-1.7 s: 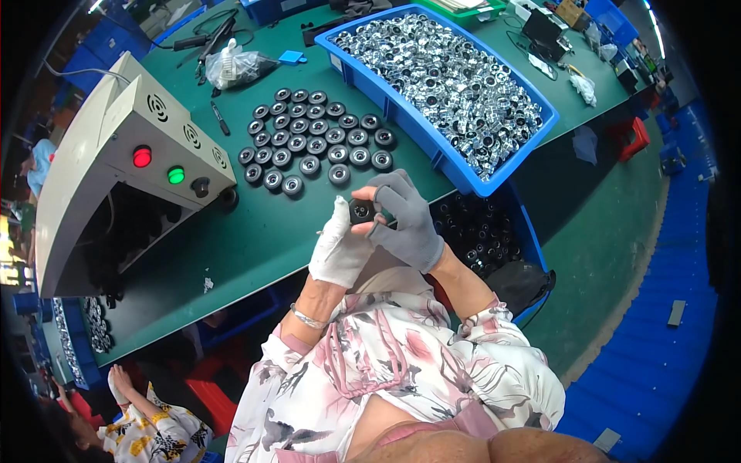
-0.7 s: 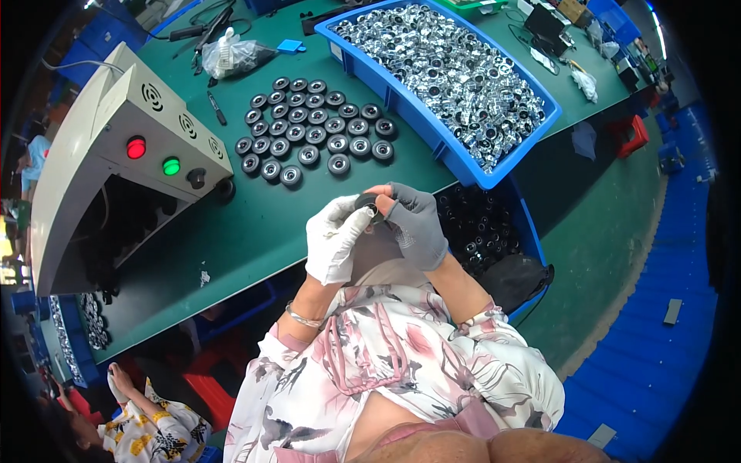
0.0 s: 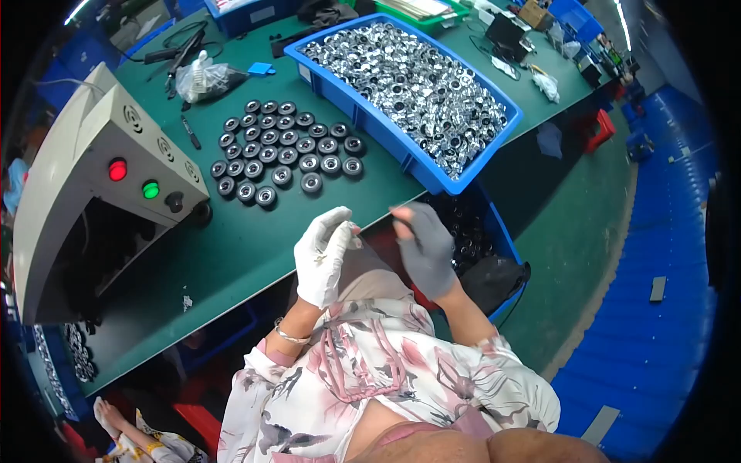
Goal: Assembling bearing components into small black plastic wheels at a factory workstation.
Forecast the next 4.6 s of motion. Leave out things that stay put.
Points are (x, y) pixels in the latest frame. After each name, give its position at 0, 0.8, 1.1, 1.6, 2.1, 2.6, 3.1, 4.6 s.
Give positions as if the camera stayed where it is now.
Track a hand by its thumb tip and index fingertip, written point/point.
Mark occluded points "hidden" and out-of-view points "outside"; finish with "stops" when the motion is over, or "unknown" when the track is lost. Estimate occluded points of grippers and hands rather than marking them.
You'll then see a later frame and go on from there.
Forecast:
small black wheel: (353, 167) (361, 198) (367, 205) (363, 207) (359, 209) (363, 211) hidden hidden
small black wheel: (354, 146) (354, 146) (354, 146) (354, 146) (354, 146) (354, 146) (354, 146) (363, 221)
left hand: (348, 228)/(347, 212) (335, 218)/(344, 210) (350, 209)/(363, 210) (349, 204)/(363, 207) (335, 196)/(361, 193) (341, 197)/(371, 201) (349, 259)/(359, 246) (347, 205)/(369, 213)
right hand: (403, 220)/(400, 206) (364, 201)/(352, 190) (384, 201)/(359, 195) (362, 219)/(360, 194) (360, 220)/(354, 196) (361, 223)/(361, 196) (436, 228)/(436, 210) (355, 231)/(359, 206)

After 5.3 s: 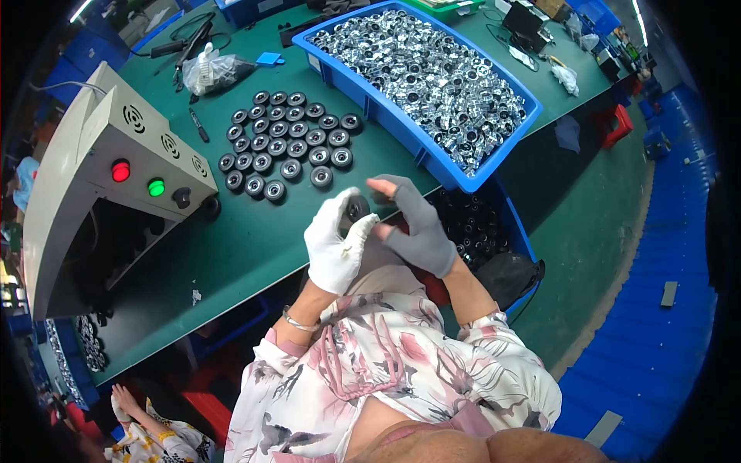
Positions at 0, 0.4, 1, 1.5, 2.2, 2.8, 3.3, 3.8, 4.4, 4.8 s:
small black wheel: (355, 210) (380, 212) (371, 224) (368, 228) (375, 227) (383, 231) (385, 233) (382, 231) (371, 227) (366, 231)
left hand: (373, 219)/(362, 196) (378, 231)/(370, 198) (356, 225)/(381, 219) (347, 219)/(371, 213) (357, 217)/(386, 220) (389, 239)/(389, 222) (400, 239)/(387, 221) (394, 237)/(385, 218) (366, 224)/(381, 228) (377, 240)/(370, 229)
right hand: (378, 227)/(373, 189) (382, 219)/(381, 198) (367, 243)/(365, 212) (364, 245)/(364, 215) (372, 243)/(373, 211) (379, 240)/(378, 216) (378, 242)/(382, 219) (375, 242)/(377, 213) (383, 214)/(370, 212) (375, 218)/(369, 218)

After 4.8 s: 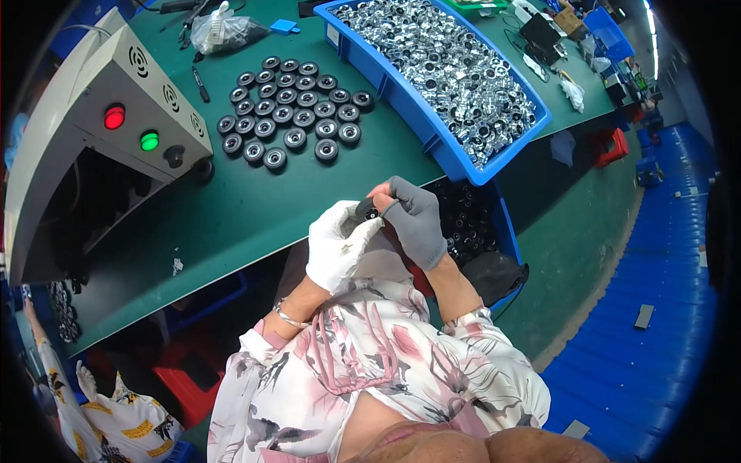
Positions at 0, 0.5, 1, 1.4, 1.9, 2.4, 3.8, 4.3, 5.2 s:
small black wheel: (368, 212) (368, 213) (370, 217) (374, 221) (375, 224) (380, 223) hidden hidden hidden
small black wheel: (326, 149) (326, 149) (326, 149) (326, 149) (326, 149) (326, 149) (332, 152) (334, 201) (334, 197)
left hand: (375, 223)/(370, 211) (373, 223)/(368, 212) (372, 230)/(365, 191) (368, 228)/(363, 188) (371, 232)/(373, 212) (391, 235)/(375, 214) (320, 222)/(318, 201) (313, 207)/(331, 206) (313, 186)/(342, 190)
right hand: (378, 200)/(371, 199) (374, 203)/(374, 204) (378, 210)/(374, 209) (364, 246)/(364, 208) (372, 237)/(370, 211) (378, 240)/(378, 213) (334, 162)/(345, 140) (335, 214)/(336, 187) (332, 211)/(332, 181)

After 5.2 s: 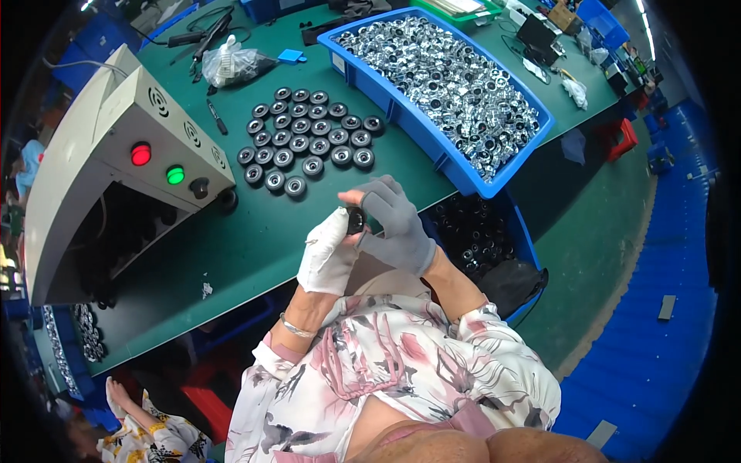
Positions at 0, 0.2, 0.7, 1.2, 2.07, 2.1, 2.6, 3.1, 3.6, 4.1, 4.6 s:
small black wheel: (353, 220) (361, 219) (362, 219) (375, 231) (373, 237) (374, 238) (379, 242) (380, 250) (385, 254) (392, 267) (397, 270)
left hand: (333, 211)/(360, 212) (340, 207)/(366, 209) (368, 227)/(354, 202) (375, 241)/(364, 211) (349, 229)/(369, 220) (351, 231)/(370, 221) (370, 241)/(372, 232) (364, 238)/(380, 238) (387, 251)/(380, 231) (381, 256)/(385, 238) (392, 261)/(401, 256)
right hand: (353, 233)/(350, 205) (361, 232)/(358, 205) (381, 234)/(374, 198) (365, 243)/(372, 215) (384, 246)/(387, 222) (384, 247)/(387, 224) (384, 247)/(381, 229) (390, 250)/(382, 232) (395, 257)/(388, 242) (396, 267)/(393, 243) (390, 274)/(393, 247)

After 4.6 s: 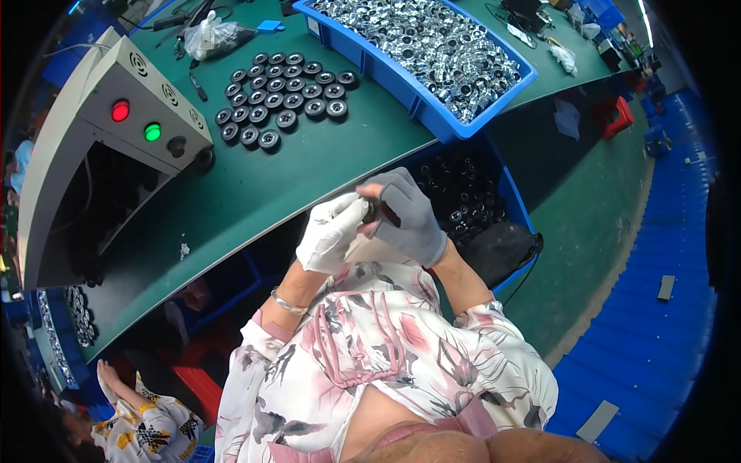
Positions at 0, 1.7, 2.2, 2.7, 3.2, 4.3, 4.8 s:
small black wheel: (367, 211) (370, 218) (363, 213) (362, 220) (367, 223) (368, 227) hidden
left hand: (366, 208)/(378, 204) (362, 220)/(376, 205) (354, 208)/(364, 212) (343, 210)/(362, 210) (350, 213)/(372, 218) (367, 234)/(366, 227) (380, 227)/(384, 216)
right hand: (365, 222)/(366, 192) (374, 234)/(366, 206) (365, 231)/(368, 202) (362, 235)/(362, 207) (374, 219)/(364, 210) (369, 215)/(368, 220) (462, 191)/(462, 173)

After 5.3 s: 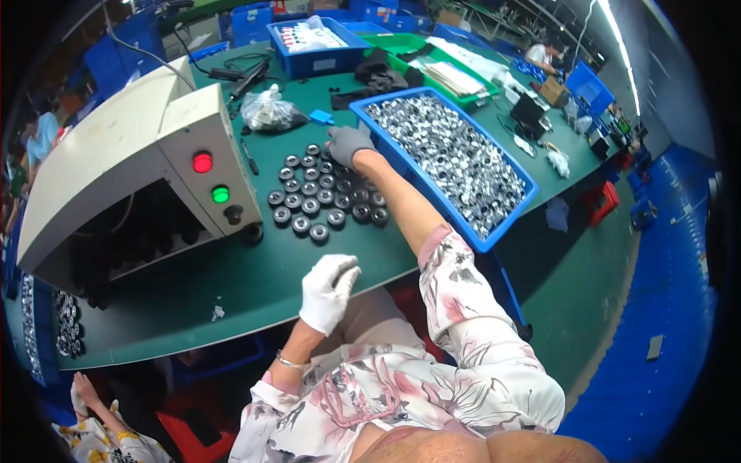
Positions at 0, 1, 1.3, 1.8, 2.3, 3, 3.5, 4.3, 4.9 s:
small black wheel: (313, 149) (330, 238) (341, 251) (376, 274) (374, 296) (378, 311) (380, 311) (387, 285) (390, 286)
small black wheel: (328, 153) (341, 160) stops
left hand: (353, 271)/(352, 262) (314, 240)/(324, 227) (333, 256)/(337, 238) (350, 269)/(376, 268) (357, 284)/(378, 282) (372, 315)/(377, 305) (366, 305)/(377, 306) (374, 284)/(392, 283) (377, 279)/(392, 282)
right hand: (329, 144)/(333, 140) (340, 241)/(336, 230) (359, 265)/(351, 237) (380, 284)/(368, 263) (374, 310)/(372, 281) (384, 300)/(378, 302) (385, 300)/(377, 300) (378, 301)/(378, 275) (377, 306)/(381, 275)

